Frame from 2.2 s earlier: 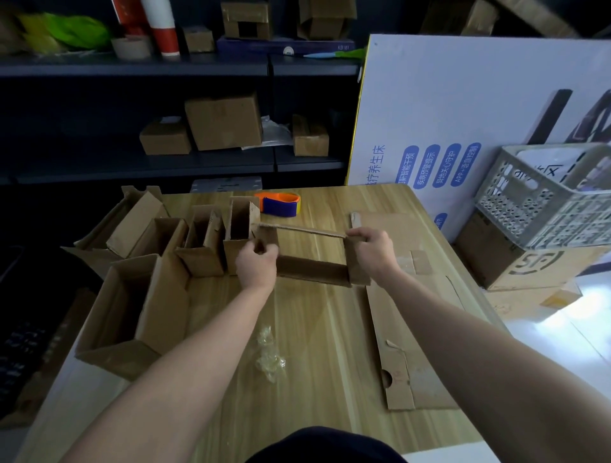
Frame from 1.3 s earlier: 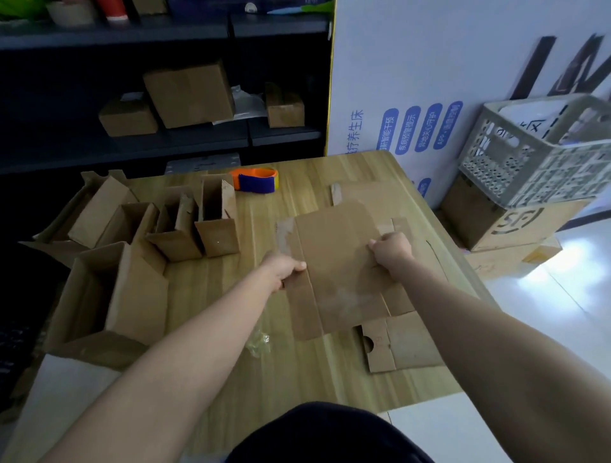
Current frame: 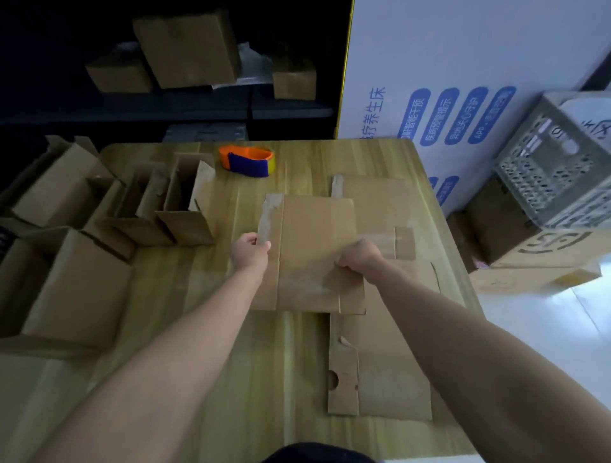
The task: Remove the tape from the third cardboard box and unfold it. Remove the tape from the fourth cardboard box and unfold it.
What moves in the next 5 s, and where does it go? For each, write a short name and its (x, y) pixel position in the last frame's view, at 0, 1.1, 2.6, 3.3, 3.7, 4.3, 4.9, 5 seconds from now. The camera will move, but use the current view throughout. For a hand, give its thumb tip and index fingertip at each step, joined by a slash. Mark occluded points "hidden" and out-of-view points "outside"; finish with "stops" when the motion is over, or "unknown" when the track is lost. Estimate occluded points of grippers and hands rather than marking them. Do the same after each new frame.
medium brown cardboard box: (307, 254) (371, 216) (373, 211) stops
small brown cardboard box: (189, 201) (189, 201) (205, 206) (283, 270) stops
left hand: (267, 244)/(258, 236) (341, 230)/(325, 216) (152, 222)/(135, 188) (249, 259)/(253, 245) (250, 256)/(254, 249) (257, 249)/(260, 252) (257, 259)/(254, 256) (256, 259)/(253, 259)
right hand: (339, 258)/(346, 253) (401, 227)/(408, 223) (188, 166)/(197, 172) (277, 263)/(309, 224) (260, 288)/(286, 227) (260, 282)/(284, 231) stops

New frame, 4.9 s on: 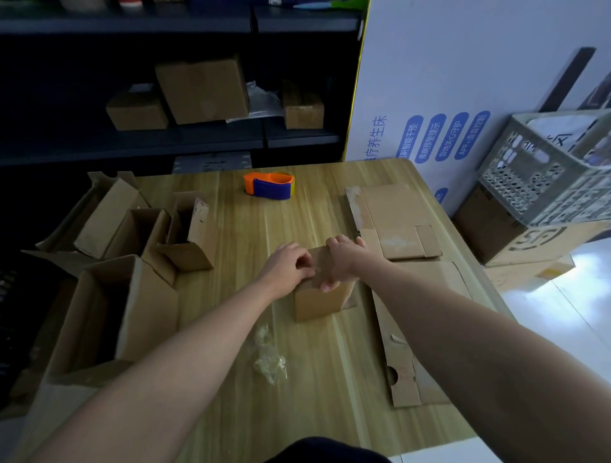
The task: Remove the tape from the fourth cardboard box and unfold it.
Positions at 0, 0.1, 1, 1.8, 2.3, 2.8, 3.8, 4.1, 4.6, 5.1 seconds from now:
small brown cardboard box: (323, 285) (324, 285) (323, 286) (320, 281) (311, 259) (290, 271) (260, 273) (265, 268) (303, 252) (317, 254)
strip of clear tape: hidden hidden hidden (276, 265) (285, 256) (272, 286) (252, 329) (249, 319) (270, 277) (273, 272)
left hand: (315, 269)/(313, 266) (314, 269)/(312, 269) (322, 264)/(313, 263) (263, 275)/(265, 263) (276, 245)/(266, 250) (294, 265)/(280, 267) (247, 308)/(230, 299) (243, 290)/(242, 293) (258, 250)/(259, 251) (255, 244)/(261, 244)
right hand: (318, 289)/(328, 241) (318, 289)/(329, 241) (319, 288)/(328, 243) (320, 290)/(327, 242) (296, 278)/(295, 225) (333, 288)/(328, 248) (258, 311)/(262, 271) (267, 285)/(269, 256) (292, 282)/(300, 220) (320, 281)/(326, 225)

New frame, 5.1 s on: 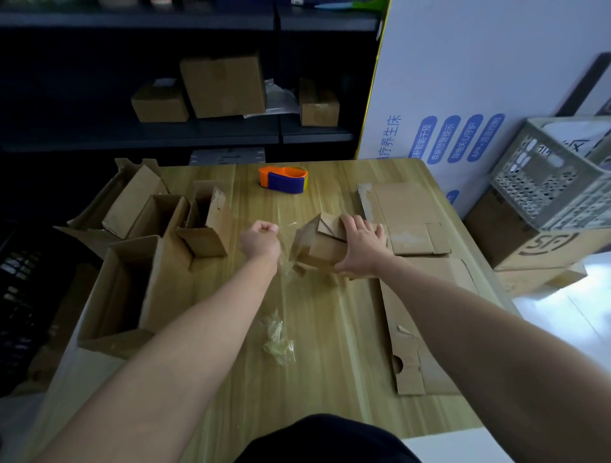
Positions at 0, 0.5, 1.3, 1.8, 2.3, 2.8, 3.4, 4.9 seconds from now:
small brown cardboard box: (327, 245) (338, 248) (342, 242) (333, 256) (344, 271) (341, 270) (342, 278) (308, 225)
strip of clear tape: (287, 256) (259, 260) (280, 317) (281, 310) (278, 320) stops
left hand: (270, 230)/(276, 231) (236, 249)/(239, 242) (272, 336)/(276, 341) (274, 290)/(276, 288) (328, 246)/(315, 260) (311, 263)/(307, 239) (324, 276)/(302, 263) (257, 210)/(268, 210)
right hand: (331, 269)/(339, 216) (349, 272)/(358, 220) (346, 266)/(365, 217) (333, 273)/(354, 226) (342, 259)/(360, 240) (344, 246)/(344, 252) (340, 243)/(360, 263) (346, 224)/(344, 234)

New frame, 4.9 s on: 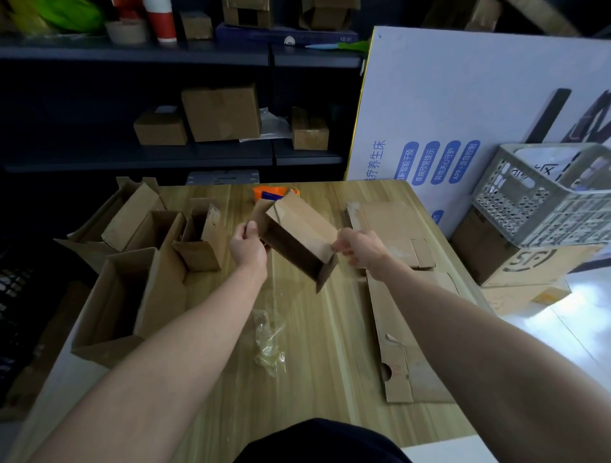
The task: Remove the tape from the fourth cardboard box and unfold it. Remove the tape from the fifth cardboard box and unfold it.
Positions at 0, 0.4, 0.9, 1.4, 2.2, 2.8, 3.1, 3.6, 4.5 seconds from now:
small brown cardboard box: (298, 237) (317, 232) (331, 247) (333, 241) (325, 223) (318, 219) (318, 236) stops
small brown cardboard box: (202, 236) (202, 236) (202, 236) (202, 236) (202, 236) (202, 236) (202, 236) (205, 235) (301, 244)
left hand: (250, 223)/(261, 223) (278, 220)/(283, 234) (299, 257)/(258, 242) (297, 263)/(284, 269) (294, 262)/(297, 246) (290, 250)/(297, 238) (264, 231)/(274, 218) (159, 236)/(166, 224) (289, 263)/(270, 216)
right hand: (334, 236)/(332, 246) (346, 216)/(350, 236) (354, 226)/(359, 233) (344, 266)/(348, 267) (342, 262)/(332, 243) (339, 255)/(333, 242) (299, 230)/(295, 213) (201, 246)/(195, 233) (312, 211)/(316, 215)

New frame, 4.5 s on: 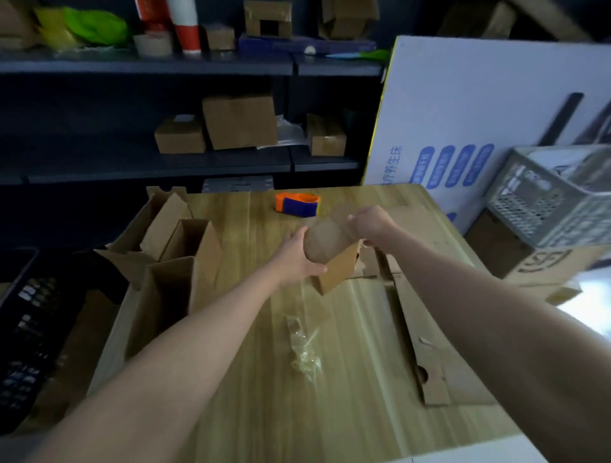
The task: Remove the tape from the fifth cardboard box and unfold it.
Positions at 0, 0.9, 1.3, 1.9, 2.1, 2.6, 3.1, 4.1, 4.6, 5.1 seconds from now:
small brown cardboard box: (333, 250) (383, 309) (385, 309) (361, 263) (356, 260) (359, 305) (368, 312) stops
left hand: (329, 270)/(306, 223) (371, 303)/(368, 286) (369, 296)/(367, 293) (350, 243)/(342, 257) (334, 254)/(337, 270) (349, 293)/(346, 285) (350, 299)/(351, 297) (349, 296)/(355, 298) (346, 297)/(350, 299) (351, 295)/(355, 292)
right hand: (349, 217)/(351, 221) (402, 325)/(402, 276) (400, 324)/(400, 278) (384, 250)/(388, 256) (382, 238)/(380, 245) (370, 279)/(381, 285) (381, 325)/(368, 271) (380, 328)/(371, 275) stops

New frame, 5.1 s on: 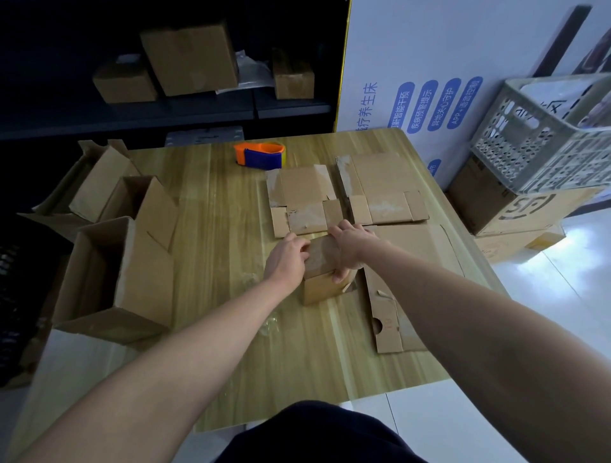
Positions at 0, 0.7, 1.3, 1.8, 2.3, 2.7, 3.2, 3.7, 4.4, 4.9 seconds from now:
left hand: (303, 250)/(308, 247) (303, 250)/(306, 252) (302, 249)/(305, 254) (304, 250)/(313, 238) (308, 250)/(315, 249) (312, 252)/(319, 242) (298, 256)/(295, 258) (290, 253)/(292, 262) stops

